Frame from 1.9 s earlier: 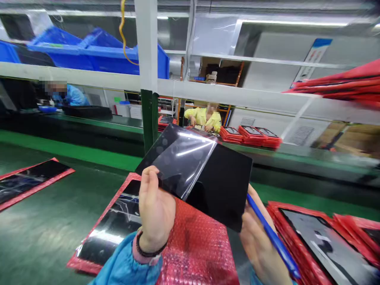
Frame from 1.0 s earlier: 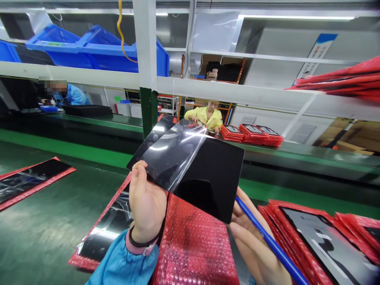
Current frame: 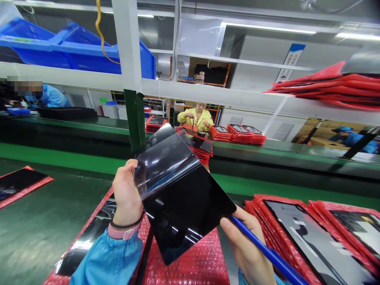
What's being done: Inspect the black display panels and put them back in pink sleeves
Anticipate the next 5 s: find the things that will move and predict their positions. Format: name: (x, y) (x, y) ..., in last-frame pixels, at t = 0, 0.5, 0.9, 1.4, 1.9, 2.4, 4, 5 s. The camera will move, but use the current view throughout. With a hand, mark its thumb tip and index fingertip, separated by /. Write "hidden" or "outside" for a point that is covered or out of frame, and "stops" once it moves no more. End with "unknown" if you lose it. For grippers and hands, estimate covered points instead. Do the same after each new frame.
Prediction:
black display panel with clear film: (178, 190) (178, 195) (188, 216) (192, 216) (192, 218) (207, 225) (220, 223) (217, 221)
blue pen: (267, 252) (279, 247) (265, 250) (242, 236) (254, 241) (283, 238) (272, 211) (270, 208)
right hand: (220, 215)/(215, 220) (229, 215)/(218, 218) (217, 216)/(211, 212) (210, 226)/(227, 187) (220, 230)/(236, 221) (248, 220)/(263, 230) (246, 199)/(259, 193) (241, 191)/(249, 185)

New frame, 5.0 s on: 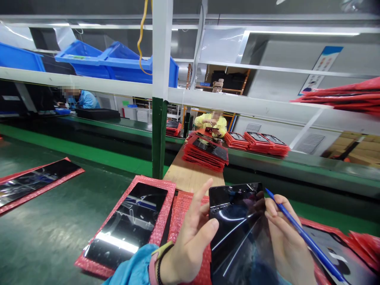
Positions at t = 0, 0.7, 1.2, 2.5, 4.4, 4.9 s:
black display panel with clear film: (240, 237) (233, 242) (236, 244) (222, 244) (122, 237) (123, 227)
blue pen: (303, 234) (303, 232) (303, 232) (270, 225) (258, 229) (266, 261)
pink bubble wrap sleeve: (184, 218) (184, 218) (184, 218) (184, 218) (125, 243) (125, 233)
left hand: (215, 219)/(210, 183) (203, 186)/(204, 173) (198, 182)/(202, 172) unknown
right hand: (267, 208)/(276, 203) (267, 208)/(275, 202) (267, 207)/(274, 202) (241, 205)/(248, 200) (244, 212)/(242, 211) (256, 234)/(239, 224)

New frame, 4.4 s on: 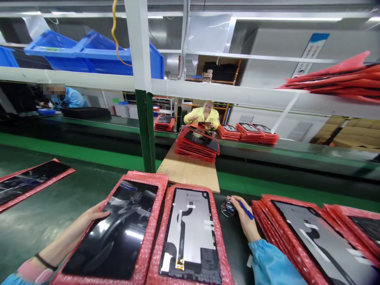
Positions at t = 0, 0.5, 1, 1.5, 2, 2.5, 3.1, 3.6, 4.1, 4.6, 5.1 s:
black display panel with clear film: (115, 226) (116, 218) (115, 211) stops
black display panel with clear film: (192, 233) (192, 233) (192, 233) (192, 233) (192, 223) (199, 198) (194, 189) (196, 187) (198, 191) (197, 191) (209, 174)
blue pen: (245, 209) (248, 234) (232, 247) (233, 241) (249, 238) (271, 219) (261, 208) (266, 210) (262, 212) (268, 210) (258, 196)
pink bubble wrap sleeve: (118, 231) (118, 224) (116, 215) stops
left hand: (116, 206)/(119, 201) (113, 201)/(111, 189) (161, 221)/(162, 210) (171, 214)/(169, 207) (188, 215)/(190, 201) (189, 186)/(186, 171) (181, 178)/(177, 158) (184, 178)/(177, 157) (188, 182)/(186, 163) (186, 179)/(185, 163) (189, 186)/(203, 176)
right hand: (232, 196)/(231, 195) (240, 212)/(226, 206) (204, 238)/(216, 251) (207, 229)/(217, 242) (225, 219)/(226, 229) (247, 192)/(232, 186) (231, 187)/(225, 180) (230, 187)/(223, 189) (227, 185)/(232, 201) (233, 185)/(229, 190) (256, 182)/(233, 169)

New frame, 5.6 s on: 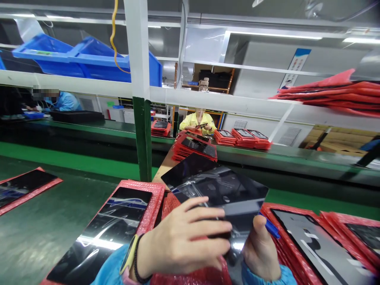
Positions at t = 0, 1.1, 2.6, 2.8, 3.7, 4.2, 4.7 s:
black display panel with clear film: (215, 202) (183, 177) (183, 176) (186, 179) (181, 193) (182, 197) (182, 197)
blue pen: (270, 227) (247, 230) (247, 243) (248, 242) (275, 254) (283, 251) (281, 253)
left hand: (217, 251)/(224, 241) (154, 183)/(156, 182) (145, 173)/(145, 172) (146, 173)/(148, 173) (140, 175)/(140, 181) stops
right hand: (255, 212)/(230, 195) (222, 210)/(230, 183) (215, 223)/(217, 195) (215, 221)/(214, 199) (234, 218)/(229, 212) (237, 214)/(238, 232) (236, 219)/(239, 237)

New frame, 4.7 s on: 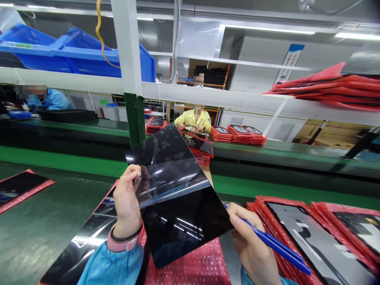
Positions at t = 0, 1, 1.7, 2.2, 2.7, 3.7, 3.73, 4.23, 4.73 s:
black display panel with clear film: (177, 194) (165, 186) (156, 180) (157, 177) (164, 180) (183, 201) (186, 202) (193, 215) (194, 213)
blue pen: (273, 243) (261, 243) (262, 245) (241, 246) (246, 240) (267, 241) (268, 241) (257, 254) (235, 238)
left hand: (136, 172)/(136, 180) (123, 177)/(124, 182) (116, 188)/(120, 193) (119, 189)/(122, 192) (119, 182)/(123, 191) (141, 181)/(142, 188) (143, 182)/(145, 189) (146, 182)/(164, 189) (151, 187)/(166, 196)
right hand: (231, 213)/(233, 231) (227, 219)/(226, 211) (228, 209)/(230, 218) (228, 207)/(231, 202) (236, 203)/(234, 205) (234, 216)/(227, 204) (234, 217)/(227, 205) (213, 232)/(212, 206) (214, 229)/(247, 192)

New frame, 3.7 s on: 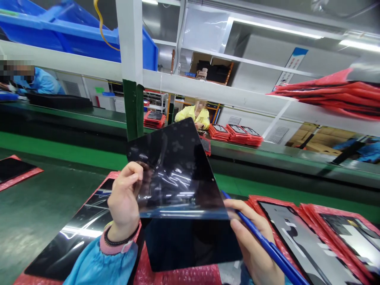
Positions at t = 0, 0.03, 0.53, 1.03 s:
black display panel with clear film: (181, 198) (183, 199) (190, 213) (191, 210)
blue pen: (264, 241) (265, 242) (253, 253) (231, 236)
left hand: (137, 174)/(138, 182) (140, 176)/(141, 183) (143, 176)/(162, 185) (147, 182)/(163, 191)
right hand: (232, 215)/(225, 203) (232, 216)/(225, 203) (209, 230)/(210, 204) (210, 226)/(247, 192)

